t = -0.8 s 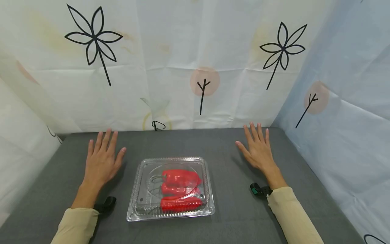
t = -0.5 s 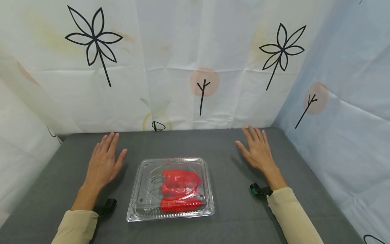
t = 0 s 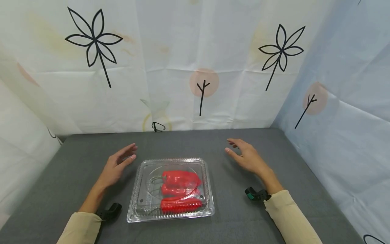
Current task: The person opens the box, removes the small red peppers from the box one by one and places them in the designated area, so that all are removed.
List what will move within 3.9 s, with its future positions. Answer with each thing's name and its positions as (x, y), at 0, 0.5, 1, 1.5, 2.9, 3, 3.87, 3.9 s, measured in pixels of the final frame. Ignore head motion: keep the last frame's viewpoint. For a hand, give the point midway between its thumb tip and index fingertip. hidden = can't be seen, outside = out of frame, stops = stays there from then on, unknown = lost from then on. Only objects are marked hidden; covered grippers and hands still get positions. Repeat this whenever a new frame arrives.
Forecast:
left hand: (132, 151) (139, 165) (140, 169) stops
right hand: (226, 145) (211, 160) (204, 168) (202, 168) (195, 184) (195, 184) (199, 181) (199, 181)

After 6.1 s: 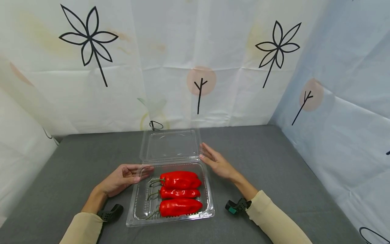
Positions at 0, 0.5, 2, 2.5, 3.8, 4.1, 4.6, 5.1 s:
small red pepper: (182, 182) (182, 182) (181, 182) (178, 182) (209, 149) (217, 148) (223, 149) (223, 149)
right hand: (200, 151) (202, 149) (174, 184) (174, 185) (206, 144) (214, 142) (221, 144) (220, 145)

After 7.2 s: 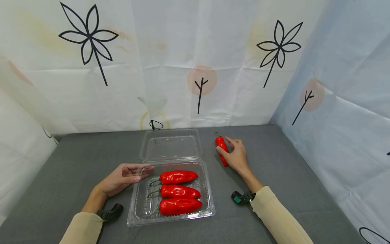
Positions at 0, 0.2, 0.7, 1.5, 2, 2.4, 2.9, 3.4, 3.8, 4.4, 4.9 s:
small red pepper: (180, 207) (180, 207) (180, 207) (180, 207) (180, 207) (179, 207) (179, 207) (179, 207) (179, 207) (179, 206) (178, 196)
right hand: (221, 143) (221, 141) (212, 143) (178, 184) (171, 204) (170, 209) (170, 209) (171, 208) (171, 209) (171, 209) (172, 198)

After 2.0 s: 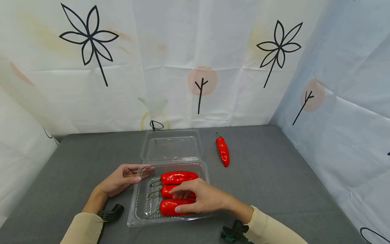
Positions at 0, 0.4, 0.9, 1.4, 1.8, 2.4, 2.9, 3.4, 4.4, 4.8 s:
small red pepper: (180, 207) (180, 207) (180, 208) (180, 208) (179, 208) (179, 206) (179, 197) (191, 169) (231, 140) (240, 143)
right hand: (172, 204) (171, 209) (171, 210) (171, 208) (171, 210) (171, 209) (172, 198) (187, 169) (229, 136) (239, 140)

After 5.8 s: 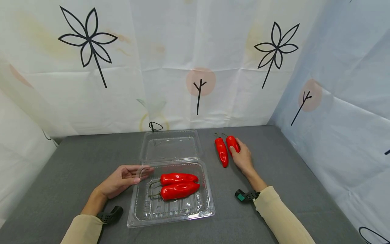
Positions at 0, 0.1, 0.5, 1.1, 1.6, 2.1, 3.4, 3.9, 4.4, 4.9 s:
small red pepper: (179, 191) (179, 191) (179, 191) (179, 191) (179, 191) (179, 191) (179, 191) (179, 191) (178, 195) (178, 200)
right hand: (235, 143) (234, 143) (234, 143) (234, 143) (237, 138) (227, 136) (174, 181) (173, 189) (173, 195) (173, 204)

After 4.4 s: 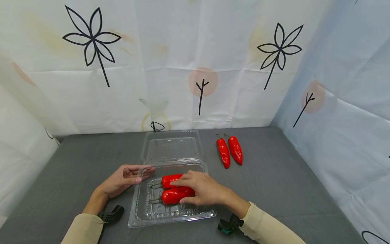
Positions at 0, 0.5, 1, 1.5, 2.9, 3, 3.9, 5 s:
small red pepper: (179, 195) (179, 200) (179, 199) (180, 181) (215, 149) (220, 146) (248, 143) (249, 145)
right hand: (174, 195) (173, 204) (174, 201) (177, 182) (213, 147) (218, 144) (249, 139) (248, 144)

